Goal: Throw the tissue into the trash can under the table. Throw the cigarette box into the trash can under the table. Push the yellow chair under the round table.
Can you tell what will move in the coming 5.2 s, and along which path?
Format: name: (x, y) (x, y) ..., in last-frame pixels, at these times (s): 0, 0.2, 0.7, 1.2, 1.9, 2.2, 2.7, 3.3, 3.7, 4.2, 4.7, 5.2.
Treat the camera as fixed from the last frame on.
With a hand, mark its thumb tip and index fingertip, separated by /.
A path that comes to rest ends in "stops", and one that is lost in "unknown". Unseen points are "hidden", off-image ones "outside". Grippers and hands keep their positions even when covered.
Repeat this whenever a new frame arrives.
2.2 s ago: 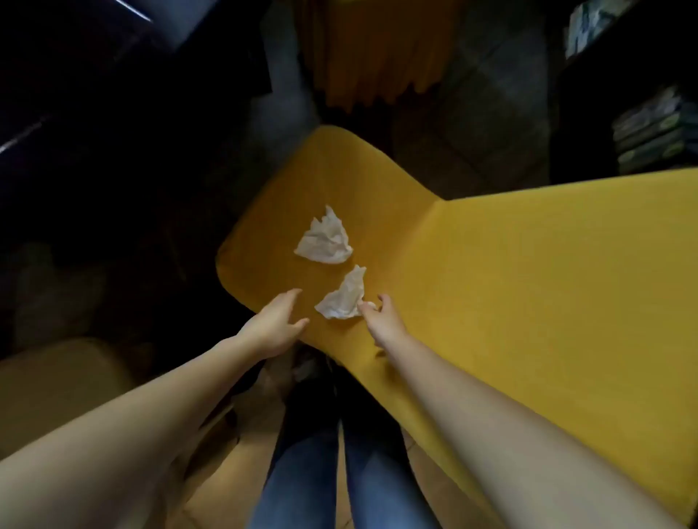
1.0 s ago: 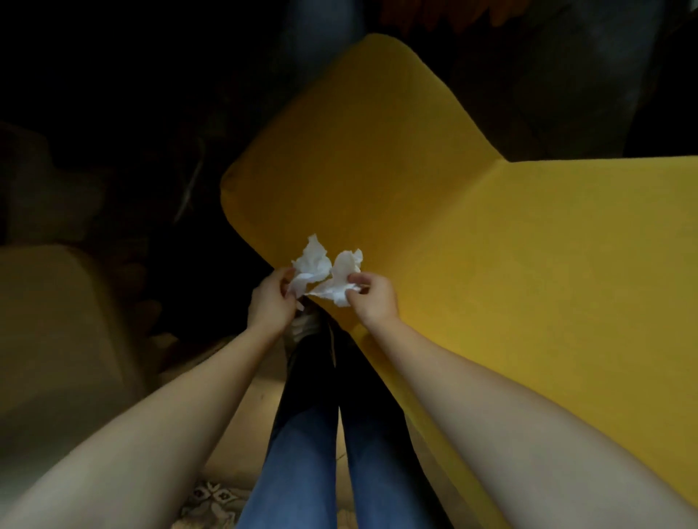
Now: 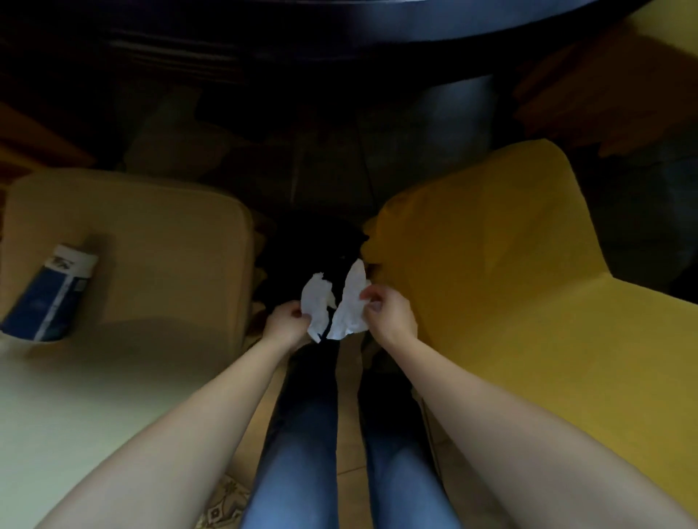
crumpled white tissue: (350, 304) (319, 276) hidden hidden hidden hidden hidden hidden hidden hidden hidden hidden
blue and white paper cup: (51, 297) (51, 297) (51, 297) (51, 297) (51, 297) (53, 294) (113, 315) (231, 309) (292, 291) (310, 258) hidden hidden
left hand: (308, 315)/(317, 317) (300, 298)/(297, 288) (237, 307)/(239, 297) (190, 321)/(194, 316) (26, 333)/(32, 340) (20, 328)/(34, 331) (71, 346)/(97, 356) (192, 338)/(205, 342) (269, 323)/(282, 330) (287, 309)/(283, 303) (322, 313)/(295, 271) (395, 436)/(360, 357)
right hand: (374, 305)/(362, 297) (338, 284)/(335, 274) (304, 300)/(308, 283) (275, 288)/(277, 281) (86, 257)/(106, 246) (49, 262)/(67, 244) (137, 289)/(146, 295) (251, 279)/(260, 273) (319, 252)/(326, 248) (352, 262)/(354, 246) (373, 287)/(369, 251) (439, 411)/(440, 338)

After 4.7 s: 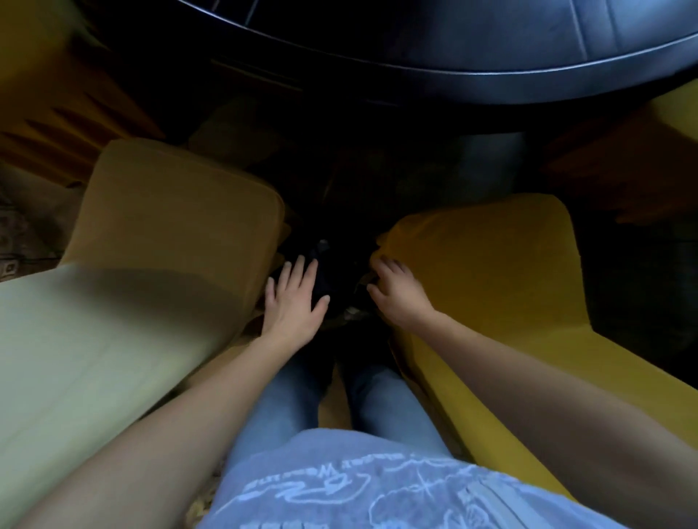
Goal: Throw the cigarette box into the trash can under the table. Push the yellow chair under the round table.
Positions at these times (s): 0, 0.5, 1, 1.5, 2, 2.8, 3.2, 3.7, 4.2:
yellow covered chair: (513, 327) (513, 327) (513, 327) (513, 327) (496, 327) (532, 321) (560, 345) (575, 334) (568, 292)
left hand: (324, 292)/(310, 255) (354, 375)/(342, 311) outside/(587, 503) outside outside outside outside outside outside
right hand: (369, 282)/(374, 254) (393, 375)/(406, 321) outside/(615, 489) outside outside outside outside outside outside

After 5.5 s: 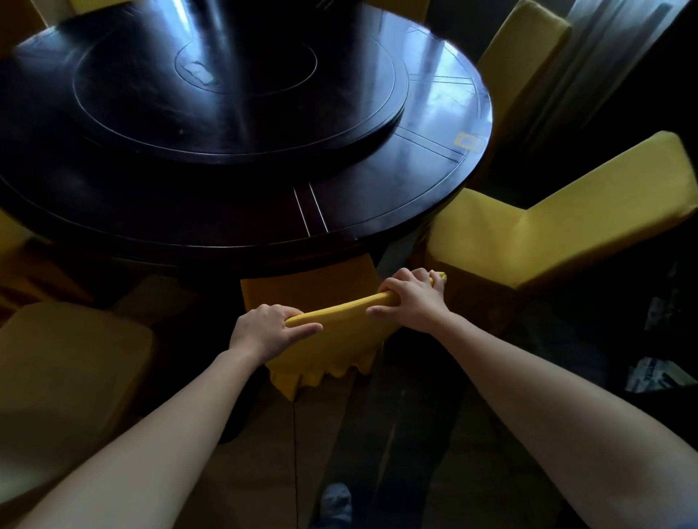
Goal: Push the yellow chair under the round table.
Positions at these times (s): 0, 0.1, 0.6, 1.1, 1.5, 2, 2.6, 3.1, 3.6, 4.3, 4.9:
yellow covered chair: (327, 322) (325, 322) (329, 325) (468, 241) stops
yellow covered chair: (526, 242) (526, 242) (526, 242) (526, 242) (526, 242) (526, 242) (526, 242) (526, 242) (526, 242) (544, 232) (540, 212)
left hand: (320, 321)/(303, 309) (321, 321)/(304, 309) (322, 317)/(304, 303) (485, 294)/(471, 257) (667, 270)/(655, 225) outside outside outside (692, 141)/(656, 138) outside/(652, 181) (681, 150)/(626, 168)
right hand: (366, 306)/(377, 292) (366, 307)/(379, 291) (386, 316)/(388, 282) (505, 298)/(515, 261) (669, 290)/(686, 260) outside outside outside (690, 150)/(665, 143) (683, 157)/(652, 157) (674, 135)/(625, 147)

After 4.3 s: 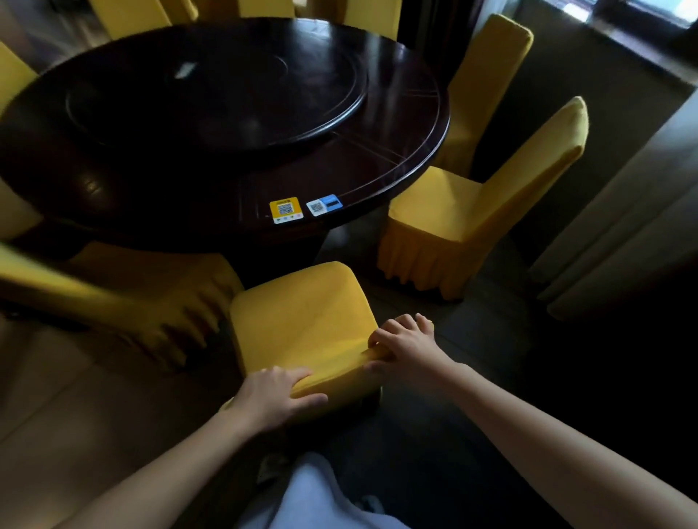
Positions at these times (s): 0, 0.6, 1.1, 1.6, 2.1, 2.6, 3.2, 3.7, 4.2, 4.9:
yellow covered chair: (322, 360) (316, 333) (309, 299) (308, 293) (309, 293) (307, 291) (297, 288) (412, 212) stops
left hand: (323, 397)/(316, 364) (314, 339)/(301, 323) (295, 269)/(289, 268) (293, 255)/(290, 258) (298, 258)/(294, 263) (297, 256)/(294, 264) (367, 227)/(361, 238) (526, 222)/(521, 208) (599, 213)/(596, 193) (617, 147)/(610, 134)
right hand: (362, 365)/(367, 341) (350, 318)/(360, 306) (333, 251)/(343, 255) (326, 246)/(340, 244) (328, 249)/(340, 244) (328, 248)/(341, 243) (369, 249)/(368, 228) (520, 231)/(528, 213) (603, 222)/(611, 204) (620, 152)/(627, 140)

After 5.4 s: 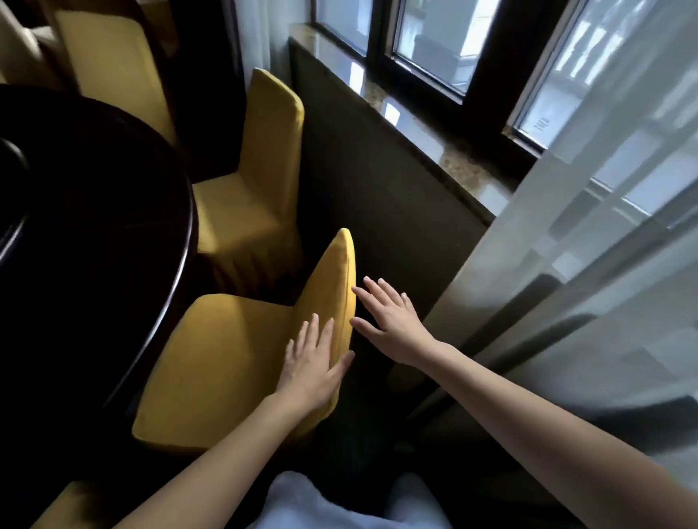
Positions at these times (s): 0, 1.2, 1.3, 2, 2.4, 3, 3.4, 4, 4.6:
yellow covered chair: (273, 360) (275, 346) (268, 346) (226, 338) (221, 334) (225, 339) (229, 335) (223, 299) (223, 299)
left hand: (353, 349)/(331, 313) (329, 310)/(308, 318) (315, 307)/(294, 317) (232, 286)/(212, 306) (216, 278)/(196, 297) (209, 275)/(194, 290) (226, 232)/(217, 251) (282, 146)/(262, 132) (285, 103)/(267, 99)
right hand: (351, 318)/(353, 283) (331, 283)/(314, 272) (318, 281)/(300, 269) (237, 262)/(226, 251) (223, 255)/(213, 245) (224, 254)/(220, 237) (239, 229)/(222, 213) (286, 143)/(281, 121) (300, 112)/(291, 90)

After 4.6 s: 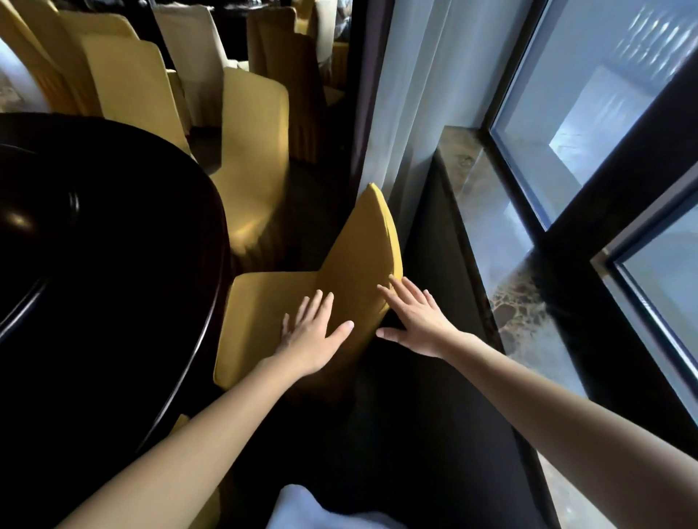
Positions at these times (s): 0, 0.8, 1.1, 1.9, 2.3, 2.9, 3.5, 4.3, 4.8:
yellow covered chair: (316, 305) (316, 305) (329, 307) (331, 308) (335, 305) (293, 301) (267, 299) (276, 280) (280, 267)
left hand: (348, 320)/(330, 290) (386, 223)/(373, 232) (395, 227)/(376, 241) (399, 235)/(370, 241) (394, 246)/(371, 245) (331, 253)/(314, 254) (282, 270)/(278, 285) unknown
right hand: (375, 329)/(379, 280) (396, 234)/(384, 194) (390, 229)/(371, 195) (387, 226)/(362, 197) (382, 235)/(361, 207) (324, 242)/(309, 213) (298, 238)/(279, 219) (308, 233)/(281, 222) (307, 233)/(286, 226)

